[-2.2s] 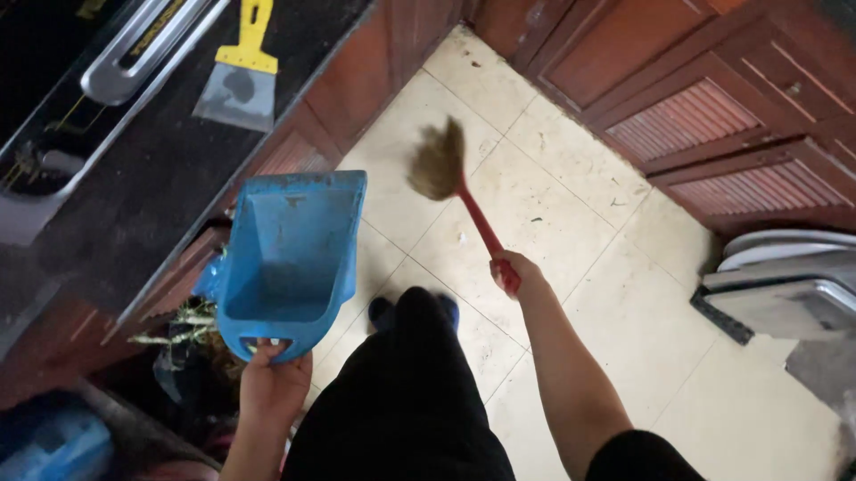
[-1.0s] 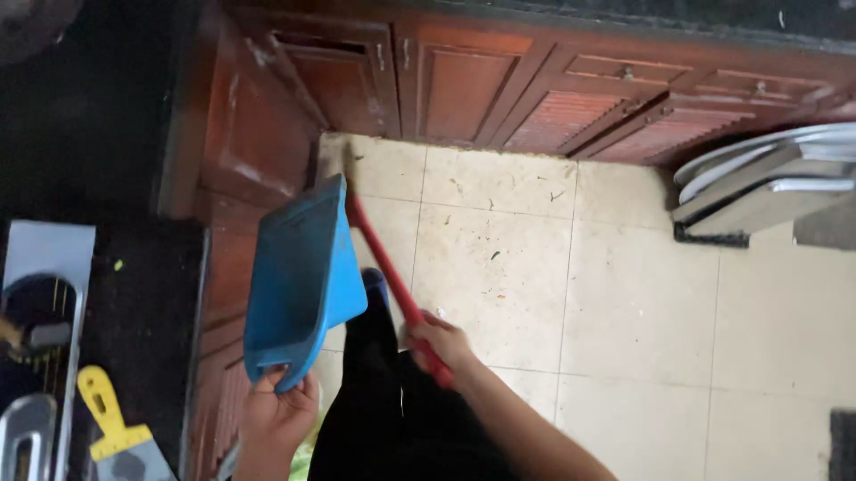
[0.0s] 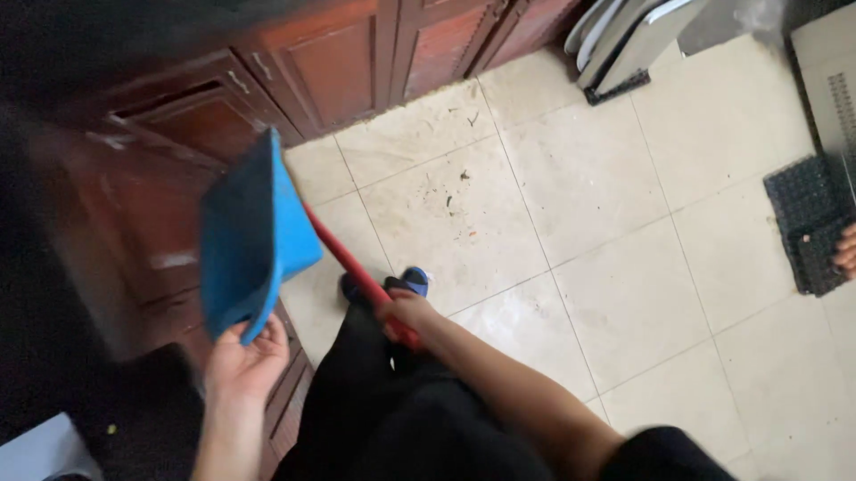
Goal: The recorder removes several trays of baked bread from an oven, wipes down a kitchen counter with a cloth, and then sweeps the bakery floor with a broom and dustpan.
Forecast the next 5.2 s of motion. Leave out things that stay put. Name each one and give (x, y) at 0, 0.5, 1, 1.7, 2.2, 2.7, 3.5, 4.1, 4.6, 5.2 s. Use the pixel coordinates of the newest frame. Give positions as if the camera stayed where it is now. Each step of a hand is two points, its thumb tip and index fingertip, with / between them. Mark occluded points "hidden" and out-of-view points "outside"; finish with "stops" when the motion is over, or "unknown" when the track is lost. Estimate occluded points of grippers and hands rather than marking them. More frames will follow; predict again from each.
blue plastic dustpan: (254, 235) (306, 227) (368, 200) (436, 177) (414, 138) (369, 105) (412, 98) (435, 85) (572, 63) (720, 7)
straw broom with red handle: (340, 254) (509, 252) (491, 262) (566, 313) (514, 272) (458, 128) (545, 171) (582, 183) (634, 155) (663, 188)
left hand: (248, 315)/(247, 305) (285, 294)/(287, 280) (338, 259)/(348, 246) (390, 229)/(401, 216) (361, 176)/(376, 166) (313, 138)/(327, 130) (360, 127)/(372, 120) (389, 110)/(398, 104) (527, 76)/(536, 79) outside
right hand: (381, 310)/(382, 298) (516, 306)/(517, 314) (498, 341)/(497, 329) (553, 378)/(555, 372) (495, 311)/(489, 317) (435, 188)/(439, 185) (507, 217)/(513, 217) (545, 219)/(543, 225) (586, 195)/(582, 196) (617, 197)/(612, 201)

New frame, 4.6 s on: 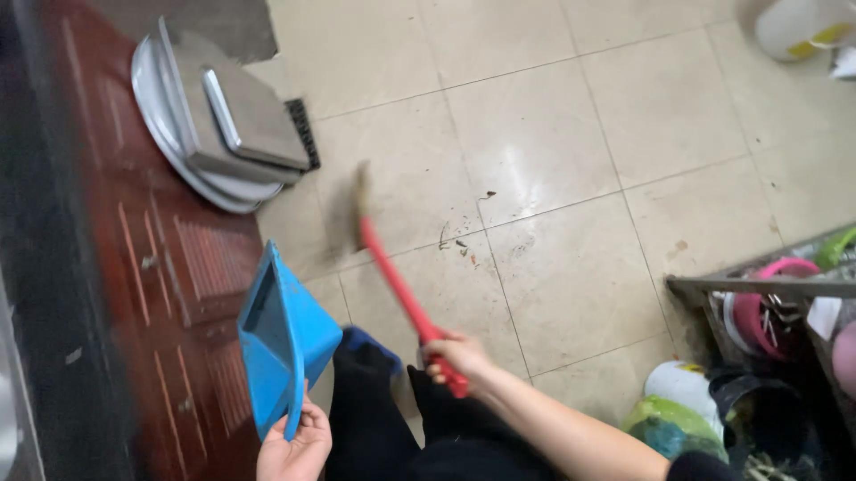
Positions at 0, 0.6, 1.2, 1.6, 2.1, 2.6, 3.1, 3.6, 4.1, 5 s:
blue plastic dustpan: (284, 339) (241, 172) outside outside outside outside outside outside outside outside
straw broom with red handle: (388, 270) (425, 199) (345, 91) (423, 96) (445, 30) outside outside outside (433, 0) (490, 19)
left hand: (293, 408)/(297, 383) (211, 236)/(221, 223) (166, 59)/(197, 55) outside outside outside outside outside outside outside
right hand: (426, 349)/(425, 329) (428, 262)/(431, 261) (345, 164)/(356, 159) (420, 160)/(419, 165) (427, 78)/(435, 91) outside outside outside (404, 32)/(398, 40) (455, 46)/(453, 52)

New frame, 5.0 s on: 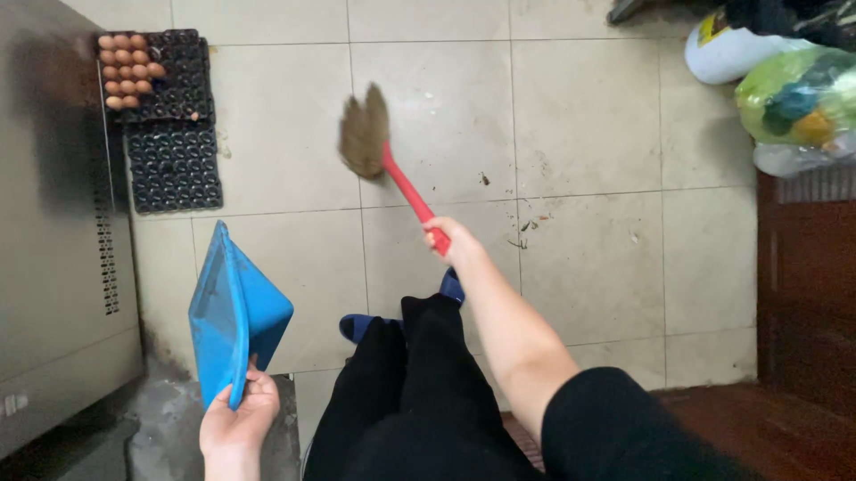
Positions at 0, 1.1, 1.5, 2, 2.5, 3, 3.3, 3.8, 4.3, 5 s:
blue plastic dustpan: (234, 314) (323, 236) (382, 193) (406, 135) outside (522, 23) (534, 45) (485, 83) (552, 115) (515, 143)
straw broom with red handle: (399, 176) (451, 243) (597, 236) (581, 182) (571, 108) (580, 220) (666, 227) (676, 249) (625, 281) (608, 264)
left hand: (234, 379)/(240, 355) (310, 299)/(315, 280) (361, 250)/(368, 231) (377, 179)/(387, 163) (382, 38)/(392, 26) (482, 50)/(492, 44) (496, 66)/(507, 63) (446, 103)/(458, 100) (505, 139)/(517, 134) (474, 166)/(485, 160)
right hand: (424, 224)/(429, 228) (488, 304)/(487, 297) (616, 304)/(616, 300) (595, 273)/(592, 258) (549, 166)/(549, 170) (570, 282)/(562, 283) (650, 298)/(647, 296) (634, 287)/(636, 284) (614, 393)/(625, 374) (580, 346)/(593, 328)

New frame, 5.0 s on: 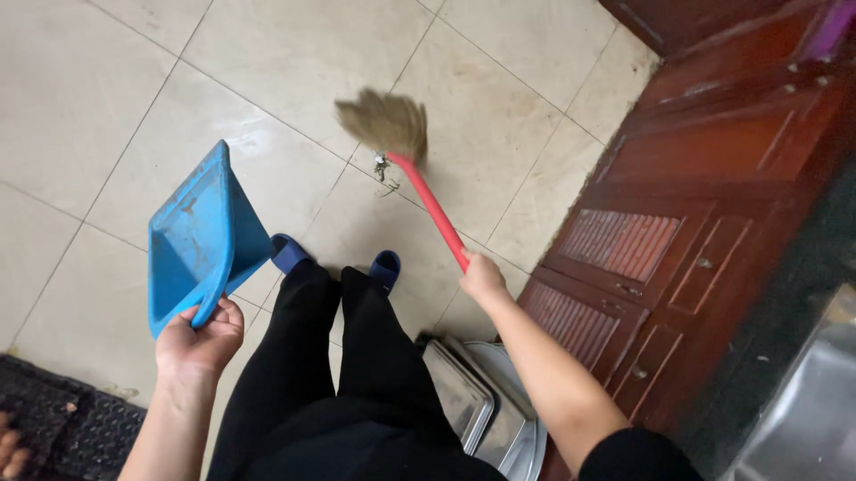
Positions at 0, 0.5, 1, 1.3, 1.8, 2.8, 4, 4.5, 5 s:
blue plastic dustpan: (207, 240) (241, 217) (239, 213) (246, 204) (251, 222) (263, 258) (316, 188) (280, 219) (237, 237)
straw broom with red handle: (420, 187) (489, 231) (408, 251) (439, 268) (381, 243) (440, 205) (381, 204) (402, 109) (380, 172)
left hand: (199, 304)/(203, 285) (229, 275)/(236, 260) (222, 269)/(228, 254) (227, 260)/(234, 245) (231, 273)/(240, 257) (259, 300)/(254, 293) (303, 215)/(298, 219) (264, 252)/(261, 253) (223, 264)/(217, 267)
right hand: (468, 273)/(464, 244) (537, 356)/(545, 320) (428, 331)/(431, 307) (460, 363)/(459, 336) (390, 312)/(388, 295) (433, 214)/(452, 200) (446, 234)/(447, 226) (418, 124)/(428, 110) (425, 176)/(422, 173)

